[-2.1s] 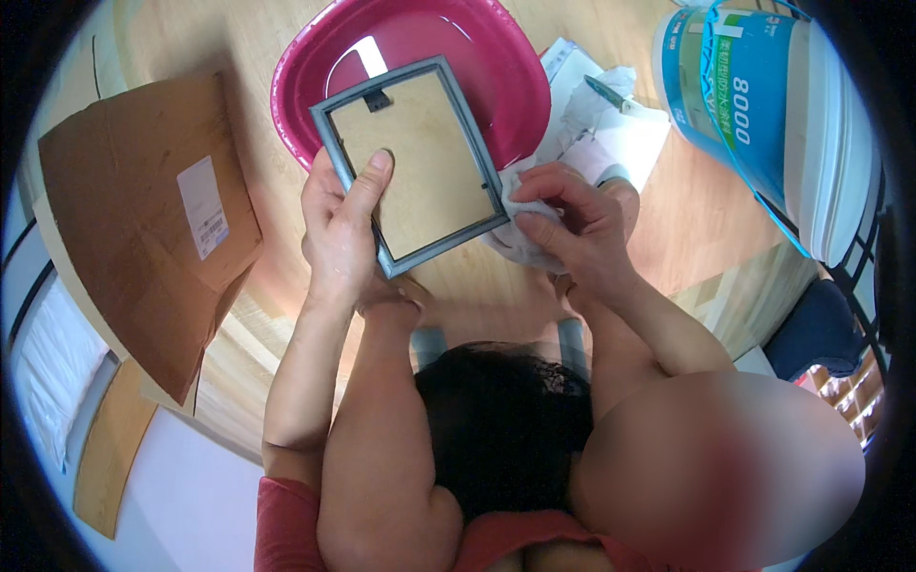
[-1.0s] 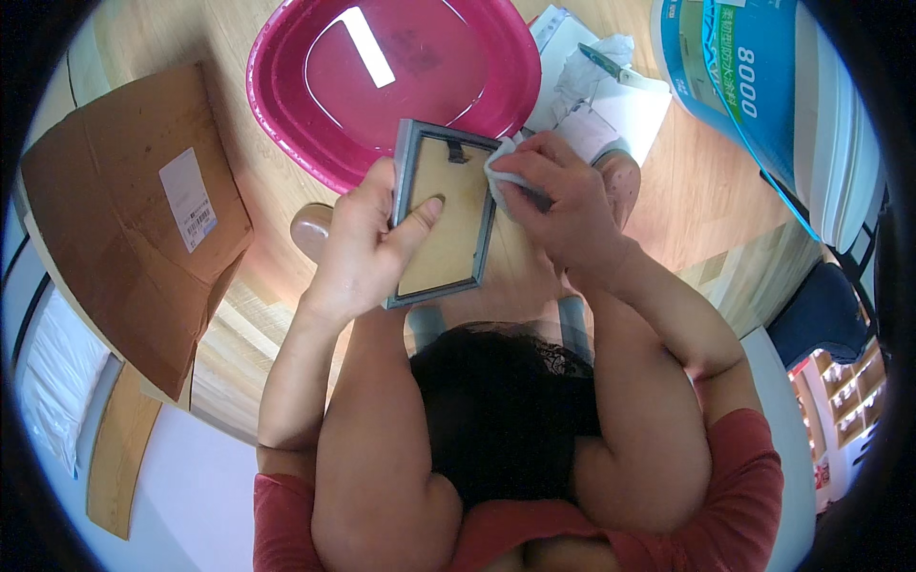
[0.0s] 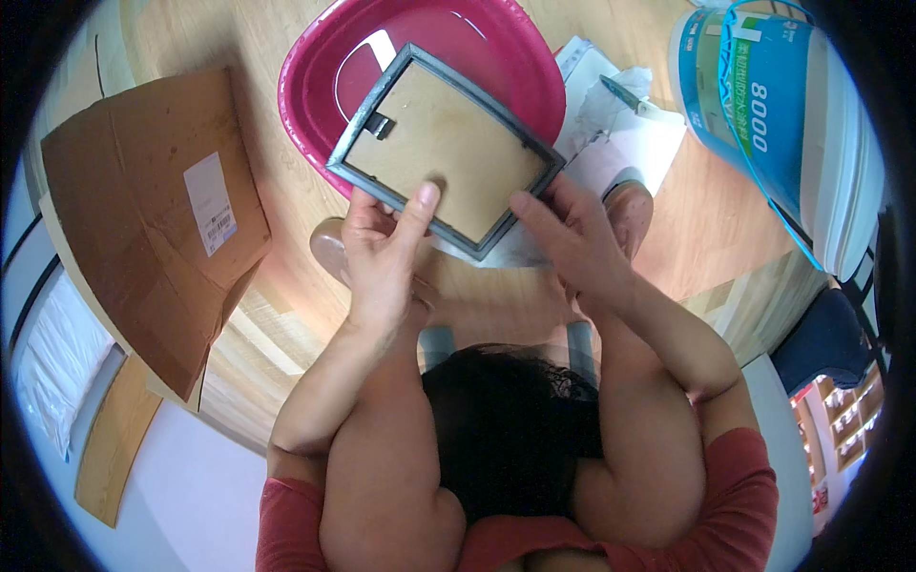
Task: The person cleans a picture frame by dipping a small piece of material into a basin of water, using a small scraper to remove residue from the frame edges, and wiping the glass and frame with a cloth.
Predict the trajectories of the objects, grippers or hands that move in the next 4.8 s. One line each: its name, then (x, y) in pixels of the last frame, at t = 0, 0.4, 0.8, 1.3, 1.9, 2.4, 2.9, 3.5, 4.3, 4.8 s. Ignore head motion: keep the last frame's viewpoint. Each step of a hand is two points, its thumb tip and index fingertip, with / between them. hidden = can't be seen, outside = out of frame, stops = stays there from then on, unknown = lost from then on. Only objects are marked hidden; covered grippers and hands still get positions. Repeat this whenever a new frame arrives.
small grey picture frame: (445, 150) (445, 247) (432, 183) (388, 180) (436, 198) (446, 184) (410, 191) (432, 139) (413, 133) (396, 131)
light grey cloth: (510, 250) (547, 236) (537, 195) (512, 232) (498, 241) (467, 221) (509, 242) (502, 247) stops
left hand: (419, 186)/(417, 162) (433, 218)/(416, 167) (384, 156)/(392, 173) (340, 165)/(355, 190) (393, 184)/(404, 204) (418, 192)/(423, 205) (374, 182)/(384, 202) (408, 154)/(401, 144) (429, 186)/(390, 151) (408, 188)/(370, 154)
right hand: (517, 198)/(505, 188) (515, 235)/(501, 215) (547, 188)/(545, 156) (546, 270)/(538, 232) (497, 257)/(497, 211) (465, 245)/(447, 224) (515, 290)/(497, 272) (510, 192)/(513, 182) (501, 182)/(500, 164) (489, 180)/(481, 160)

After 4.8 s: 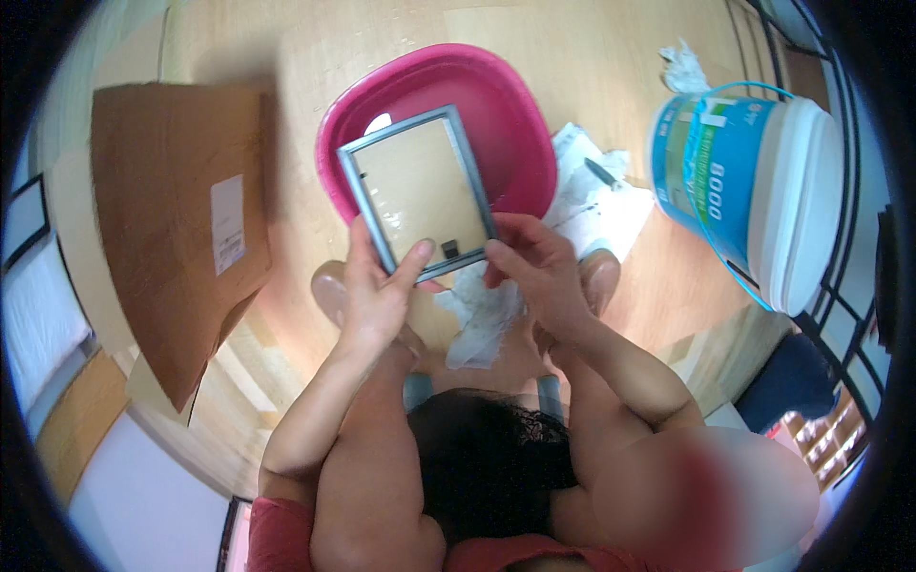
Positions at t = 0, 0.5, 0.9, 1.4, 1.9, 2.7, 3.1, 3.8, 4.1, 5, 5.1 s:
small grey picture frame: (419, 193) (503, 138) (810, 159) (821, 314) (800, 408) (846, 350) (845, 347) hidden hidden hidden hidden
left hand: (426, 244)/(393, 209) (390, 263)/(381, 243) (335, 257)/(337, 289) (289, 297)/(302, 318) (369, 288)/(371, 313) (422, 296)/(412, 316) (412, 320)/(402, 338) (296, 374)/(296, 388) (397, 300)/(402, 302) (105, 279)/(106, 271) (125, 263)/(125, 260)
right hand: (493, 243)/(485, 226) (598, 225)/(584, 194) (821, 256)/(808, 236) (805, 363)/(801, 354) (781, 434)/(779, 430) (838, 376)/(835, 376) (833, 362)/(828, 366) (650, 349)/(649, 354) (593, 258)/(588, 259) (506, 294)/(504, 303) (503, 292)/(502, 303)

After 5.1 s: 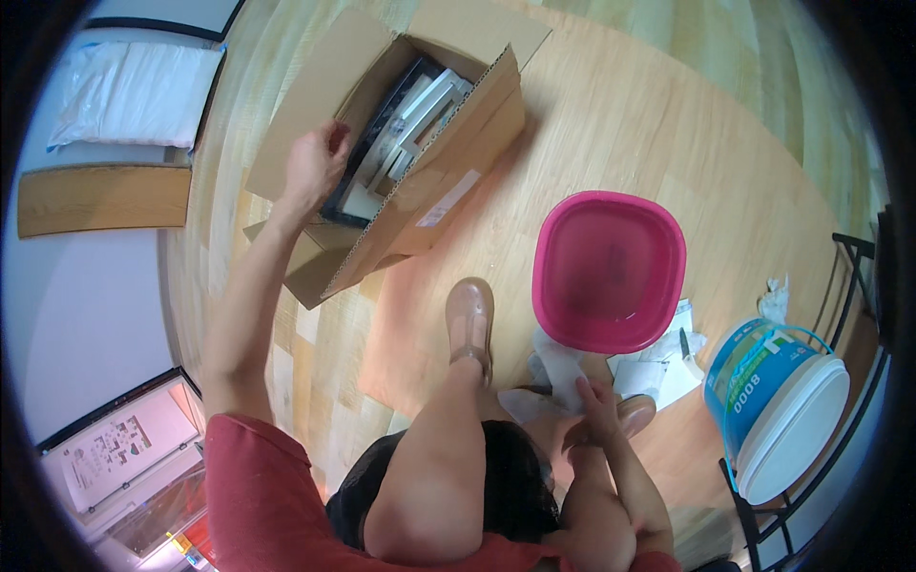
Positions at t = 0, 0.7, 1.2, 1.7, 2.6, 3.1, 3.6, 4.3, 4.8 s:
light grey cloth: (554, 375) (553, 375) (557, 373) hidden hidden hidden hidden (683, 427) (653, 298)
large black picture frame: (372, 137) (396, 149) (447, 123) (718, 364) (688, 324) (675, 442) (681, 410) (640, 392) (668, 409)
left hand: (351, 133)/(348, 129) (392, 169)/(373, 152) (357, 186)/(358, 141) (586, 369)/(625, 370) (620, 245)/(613, 233) (676, 369)/(674, 359) (672, 334)/(668, 328) (634, 319)/(621, 315) (659, 330)/(650, 321)
right hand: (582, 380)/(572, 388) (580, 377)/(572, 394) (582, 380)/(574, 379) (649, 383)/(631, 370) (637, 448)/(658, 406) (704, 429)/(685, 399) (658, 415)/(629, 397) (712, 406)/(698, 380) (667, 402)/(646, 379)

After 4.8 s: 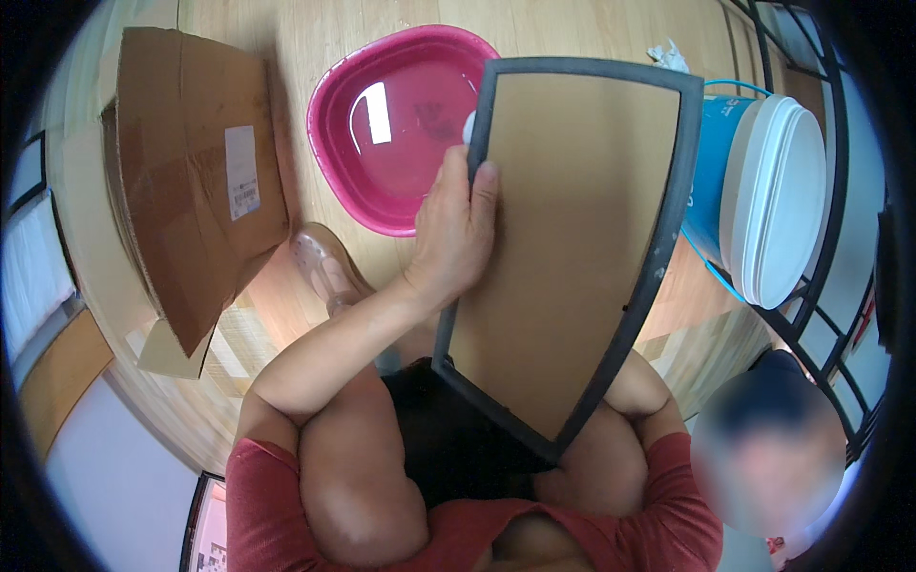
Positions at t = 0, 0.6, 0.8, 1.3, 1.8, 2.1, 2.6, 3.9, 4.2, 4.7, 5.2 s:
light grey cloth: (469, 129) (577, 257) (611, 310) (561, 247) (600, 167) (593, 179) (621, 158) (615, 197) (562, 216) (544, 252) (614, 212)
large black picture frame: (565, 250) (493, 200) (482, 194) (472, 202) (497, 256) (481, 253) (486, 240) (502, 220) (467, 157) (434, 131) (455, 180)
left hand: (486, 159)/(478, 155) (418, 107)/(409, 126) (391, 119)/(385, 140) (402, 138)/(393, 156) (448, 188)/(431, 202) (458, 185)/(436, 196) (449, 173)/(433, 179) (455, 152)/(438, 155) (406, 92)/(393, 102) (346, 69)/(345, 88) (301, 135)/(258, 114)
right hand: (564, 240)/(520, 225) (545, 287)/(504, 284) (631, 273)/(578, 263) (564, 247)/(572, 200) (595, 140)/(584, 135) (584, 162)/(578, 163) (643, 142)/(623, 128) (627, 166)/(614, 155) (550, 206)/(558, 194) (562, 220)/(551, 216) (620, 184)/(597, 186)

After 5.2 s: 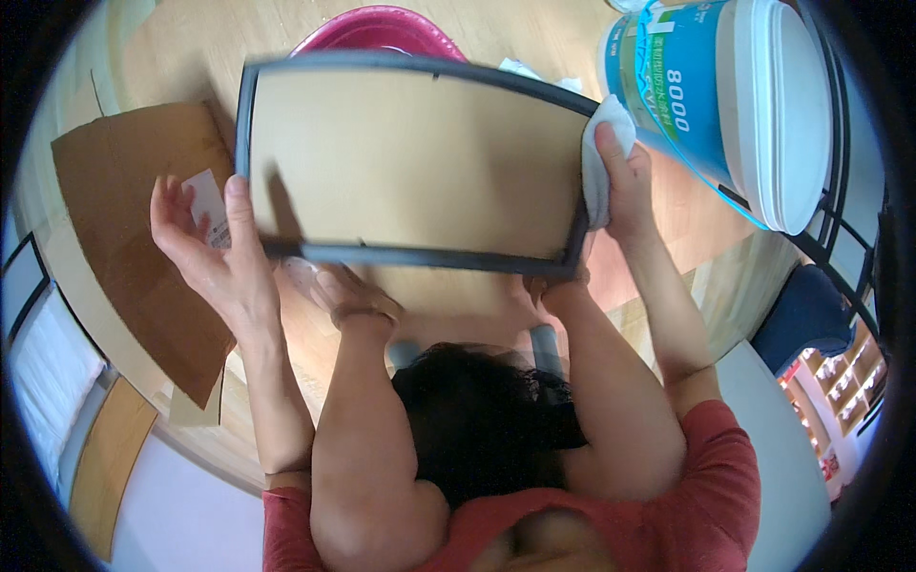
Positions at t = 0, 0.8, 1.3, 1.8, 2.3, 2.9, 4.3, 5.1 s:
light grey cloth: (601, 157) (552, 181) (573, 135) (536, 190) (544, 218) (566, 201) hidden hidden
large black picture frame: (418, 164) (420, 227) (453, 198) (404, 148) (386, 115) (431, 152) (505, 173) (561, 204)
left hand: (233, 177)/(192, 169) (381, 143)/(362, 168) (376, 136)/(382, 164) (295, 99)/(317, 137) (260, 109)/(301, 136) (324, 113)/(346, 142) (405, 85)/(402, 127) (505, 135)/(482, 157)
right hand: (600, 125)/(575, 132) (538, 184)/(535, 175) (572, 91)/(543, 106) (515, 196)/(507, 199) (575, 174)/(545, 159) (593, 158)/(545, 157) (605, 254)/(555, 258) (618, 185)/(572, 170)

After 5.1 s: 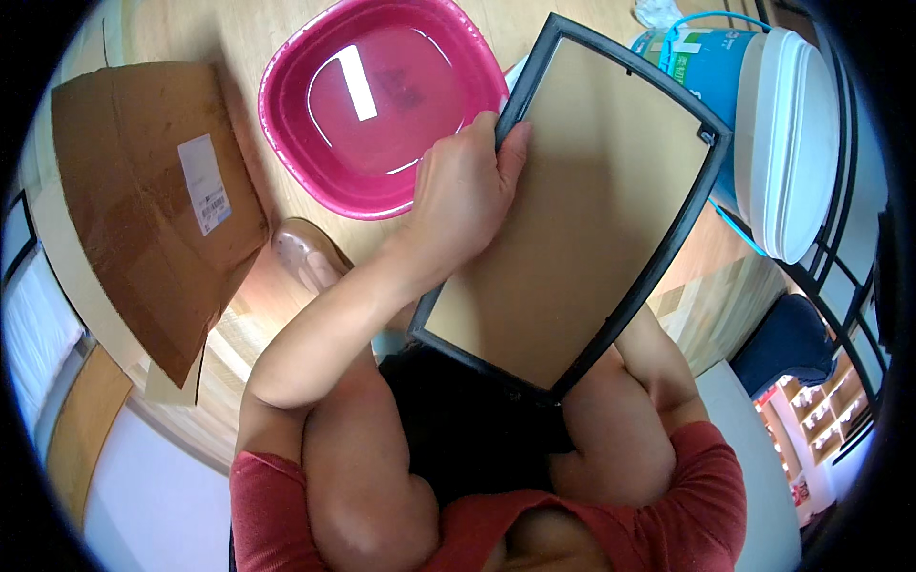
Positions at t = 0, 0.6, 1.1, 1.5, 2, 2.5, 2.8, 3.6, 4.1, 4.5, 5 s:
light grey cloth: hidden hidden hidden hidden (588, 326) (644, 165) (641, 161) (585, 210) (562, 172) (597, 194) hidden
large black picture frame: (572, 207) (537, 205) (550, 253) (561, 213) (529, 195) (518, 229) (504, 229) (411, 165) (420, 174) (462, 177) (548, 210)
left hand: (524, 131)/(497, 151) (477, 117)/(455, 144) (503, 169)/(481, 186) (511, 135)/(487, 155) (456, 107)/(436, 141) (466, 158)/(440, 188) (459, 166)/(436, 190) (316, 116)/(320, 158) (328, 119)/(336, 159) (382, 125)/(375, 158) (471, 136)/(449, 160)
right hand: (626, 195)/(583, 175) (585, 252)/(546, 251) (658, 209)/(637, 189) (585, 217)/(555, 206) (581, 265)/(551, 262) (646, 156)/(646, 127) (643, 133)/(628, 119) (613, 215)/(613, 184) (594, 192)/(605, 173) (622, 191)/(597, 162) (626, 182)/(583, 167)

